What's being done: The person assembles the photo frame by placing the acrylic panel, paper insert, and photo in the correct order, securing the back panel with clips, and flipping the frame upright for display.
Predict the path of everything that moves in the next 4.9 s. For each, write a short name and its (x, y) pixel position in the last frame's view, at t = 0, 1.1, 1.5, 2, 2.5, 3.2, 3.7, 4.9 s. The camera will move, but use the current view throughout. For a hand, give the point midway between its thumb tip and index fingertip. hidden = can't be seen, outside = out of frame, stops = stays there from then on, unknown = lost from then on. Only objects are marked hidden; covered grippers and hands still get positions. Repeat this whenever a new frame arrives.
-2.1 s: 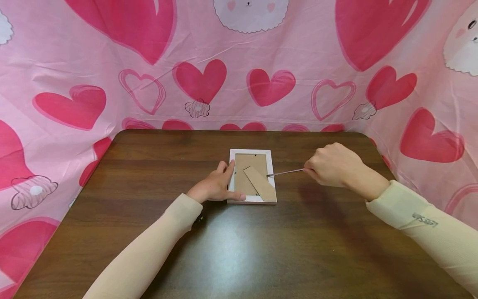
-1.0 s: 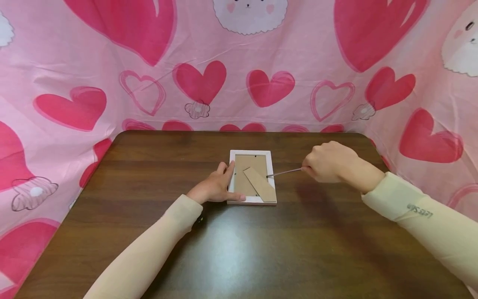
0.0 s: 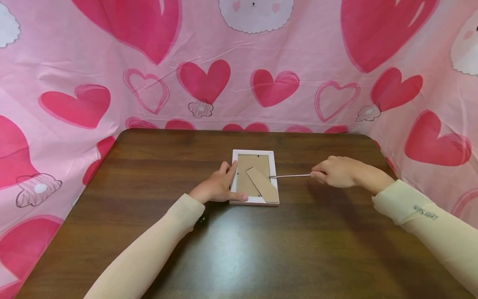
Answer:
screwdriver with black and yellow handle: (310, 174) (305, 173) (302, 171) (298, 171) (300, 175) (304, 177) (308, 168) (315, 168)
right hand: (317, 180) (314, 179) (312, 176) (307, 175) (309, 181) (313, 185) (314, 174) (317, 175)

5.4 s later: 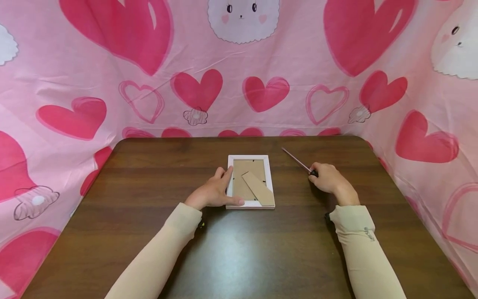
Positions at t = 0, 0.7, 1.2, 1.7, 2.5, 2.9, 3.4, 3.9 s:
left hand: (237, 184) (237, 184) (237, 184) (237, 184) (231, 194) (229, 194) (225, 186) (227, 177)
right hand: (312, 175) (315, 176) (315, 176) (313, 170) (275, 155) (269, 160) (263, 162) (262, 158)

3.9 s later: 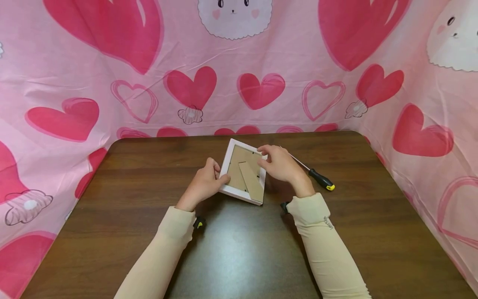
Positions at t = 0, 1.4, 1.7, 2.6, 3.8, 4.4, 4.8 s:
pink photo frame: (243, 171) (246, 166) (248, 166) (256, 165) (255, 170) stops
left hand: (223, 176) (241, 169) (247, 172) (258, 178) (250, 180) (244, 189) (242, 187)
right hand: (258, 156) (258, 141) (260, 139) (263, 140) (268, 143) (271, 146) (271, 150)

